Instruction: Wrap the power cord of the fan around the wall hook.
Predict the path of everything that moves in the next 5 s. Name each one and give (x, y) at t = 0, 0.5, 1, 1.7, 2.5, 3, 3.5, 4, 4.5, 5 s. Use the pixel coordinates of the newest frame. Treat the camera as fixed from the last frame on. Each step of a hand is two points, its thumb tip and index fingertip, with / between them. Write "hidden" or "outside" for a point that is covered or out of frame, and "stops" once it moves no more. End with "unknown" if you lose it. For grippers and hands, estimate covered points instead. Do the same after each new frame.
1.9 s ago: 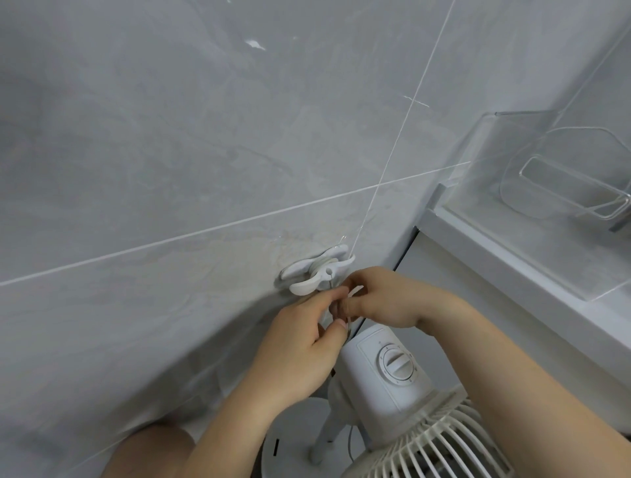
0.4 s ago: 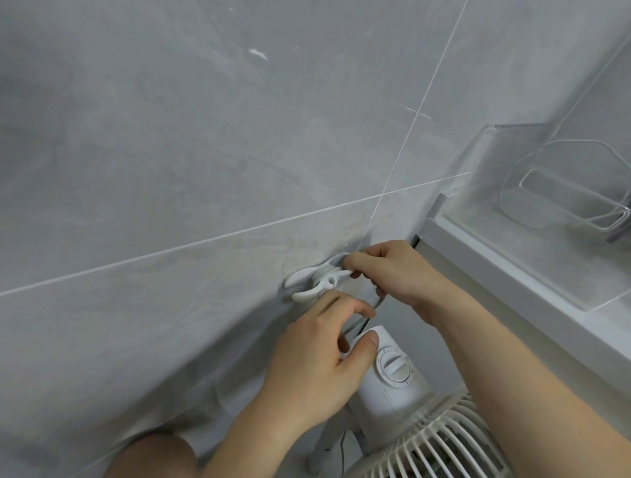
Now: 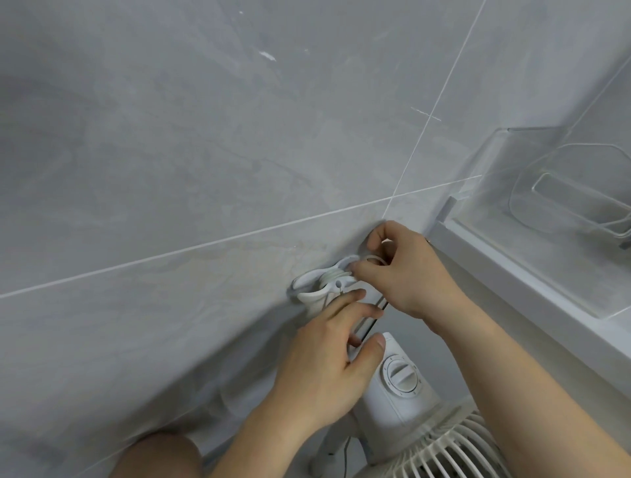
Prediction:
white fan power cord: (363, 262) (371, 258) (372, 259) (344, 314) (324, 333) (340, 325) (378, 259) (337, 247) (323, 257) (324, 257)
left hand: (383, 336)/(388, 312) (386, 331)/(392, 317) (386, 336)/(393, 321) (332, 343)/(333, 345) (326, 353)/(340, 381) (338, 355)/(350, 388) (376, 266)/(393, 317) (301, 273)/(321, 318) (293, 299)/(311, 332) (301, 303)/(319, 319)
right hand: (352, 263)/(370, 255) (379, 257)/(366, 250) (361, 264)/(361, 258) (400, 267)/(373, 270) (365, 320)/(374, 319) (392, 434)/(421, 383) (424, 454)/(438, 385) (384, 427)/(399, 363) (360, 298)/(369, 311) (354, 256)/(368, 284)

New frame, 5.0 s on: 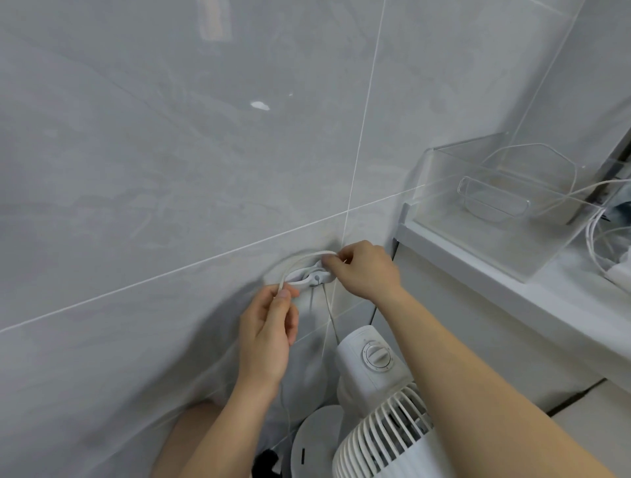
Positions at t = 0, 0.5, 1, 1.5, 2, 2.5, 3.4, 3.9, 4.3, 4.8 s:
white fan power cord: (301, 259) (308, 262) (324, 274) (298, 274) (310, 296) (320, 305) (332, 296) (347, 275) (336, 262) (325, 265)
left hand: (284, 290)/(297, 299) (283, 298)/(294, 318) (311, 297)/(311, 288) (276, 284)/(288, 308) (302, 296)/(317, 326) (312, 287)/(334, 326) (327, 308)/(312, 330) (322, 306)/(324, 302) (319, 305)/(323, 295) (332, 311)/(330, 284)
right hand: (327, 257)/(340, 277) (335, 234)/(341, 264) (324, 258)/(324, 264) (317, 272)/(314, 265) (315, 267)/(317, 267) (336, 282)/(330, 301) (321, 285)/(345, 305) (341, 259)/(341, 262) (338, 264)/(341, 261) (331, 255)/(314, 257)

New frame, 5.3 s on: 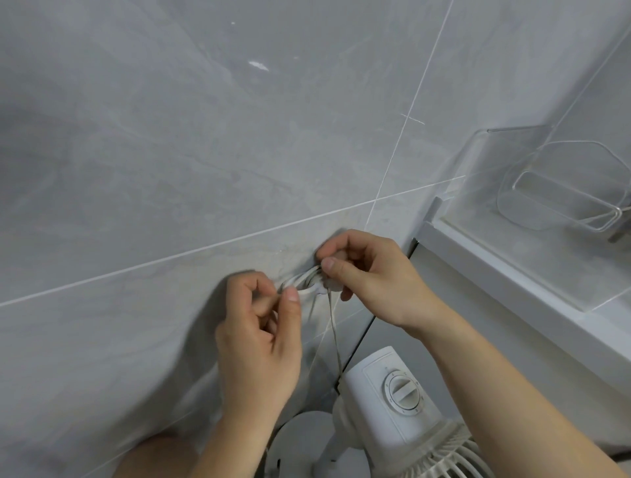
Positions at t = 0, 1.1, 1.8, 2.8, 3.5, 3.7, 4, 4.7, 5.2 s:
white fan power cord: (306, 275) (312, 281) (325, 300) (337, 283) (331, 274) (340, 268) (337, 279) (302, 279) (310, 282)
left hand: (290, 288)/(275, 300) (291, 311)/(298, 308) (321, 321)/(333, 314) (331, 320)/(339, 296) (337, 326)/(351, 308) (365, 341)/(375, 312) (363, 321)/(360, 306) (285, 293)/(277, 329) (290, 302)/(301, 316)
right hand: (325, 265)/(321, 262) (312, 289)/(340, 281) (335, 326)/(339, 335) (350, 270)/(366, 289) (347, 262)/(361, 257) (352, 247)/(336, 260) (345, 261)/(323, 262) (303, 283)/(332, 282) (304, 293)/(340, 285)

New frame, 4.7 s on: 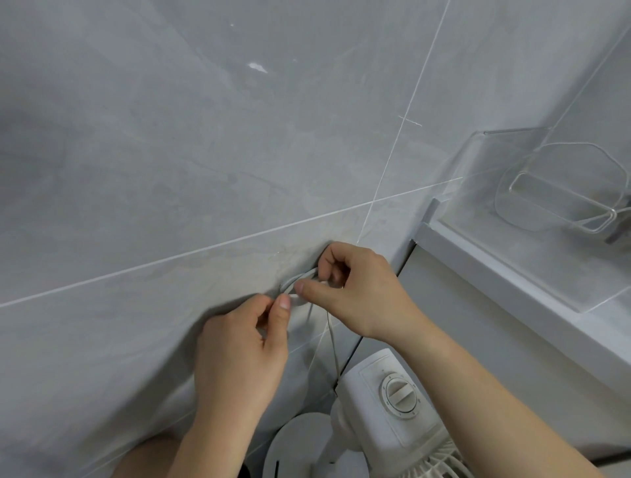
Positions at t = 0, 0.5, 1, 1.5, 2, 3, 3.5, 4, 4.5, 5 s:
white fan power cord: (300, 280) (307, 283) (313, 280) (319, 279) (321, 279) (322, 276) (322, 275) (325, 272) (301, 279) (302, 278)
left hand: (282, 295)/(275, 330) (288, 303)/(299, 317) (302, 302)/(315, 306) (316, 299)/(327, 305) (316, 302)/(332, 306) (308, 298)/(318, 343) (310, 293)/(341, 319) (344, 313)/(349, 322) (294, 308)/(291, 324) (296, 310)/(293, 321)
right hand: (301, 285)/(330, 283) (302, 294)/(338, 286) (334, 258)/(350, 289) (327, 322)/(330, 332) (332, 307)/(337, 327) (345, 269)/(350, 279) (359, 255)/(338, 252) (350, 237)/(315, 264) (330, 261)/(316, 276) (319, 304)/(298, 299)

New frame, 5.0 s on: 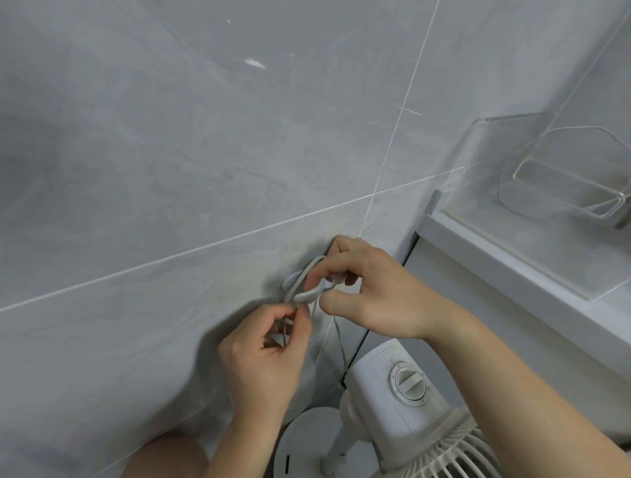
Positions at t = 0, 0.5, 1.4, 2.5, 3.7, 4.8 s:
white fan power cord: (305, 274) (314, 274) (323, 272) (326, 270) (321, 269) (331, 268)
left hand: (299, 305)/(297, 317) (315, 319)/(321, 307) (334, 322)/(347, 294) (292, 285)/(326, 303) (317, 300)/(347, 325) (391, 360)/(399, 307)
right hand: (321, 299)/(301, 294) (351, 272)/(338, 280) (330, 312)/(341, 306) (352, 275)/(365, 297) (336, 255)/(330, 264) (359, 260)/(325, 256)

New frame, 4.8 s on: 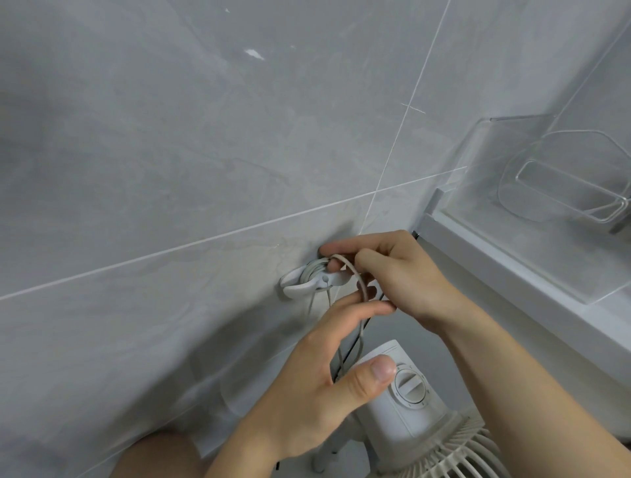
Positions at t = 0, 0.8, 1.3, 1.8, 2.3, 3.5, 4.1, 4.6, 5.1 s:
white fan power cord: (330, 266) (306, 272) (302, 270) (307, 277) (319, 275) (323, 268) stops
left hand: (393, 362)/(400, 306) (308, 306)/(310, 314) (306, 314)/(302, 315) (307, 323)/(316, 304) (336, 324)/(338, 291) (348, 335)/(358, 323) (353, 337)/(365, 335) (360, 347)/(368, 324) (386, 355)/(386, 289)
right hand: (359, 258)/(324, 253) (317, 276)/(330, 274) (308, 276)/(341, 272) (309, 282)/(348, 274) (336, 245)/(356, 278) (354, 266)/(361, 282) (346, 260)/(372, 252) (342, 254)/(356, 253) (359, 222)/(323, 259)

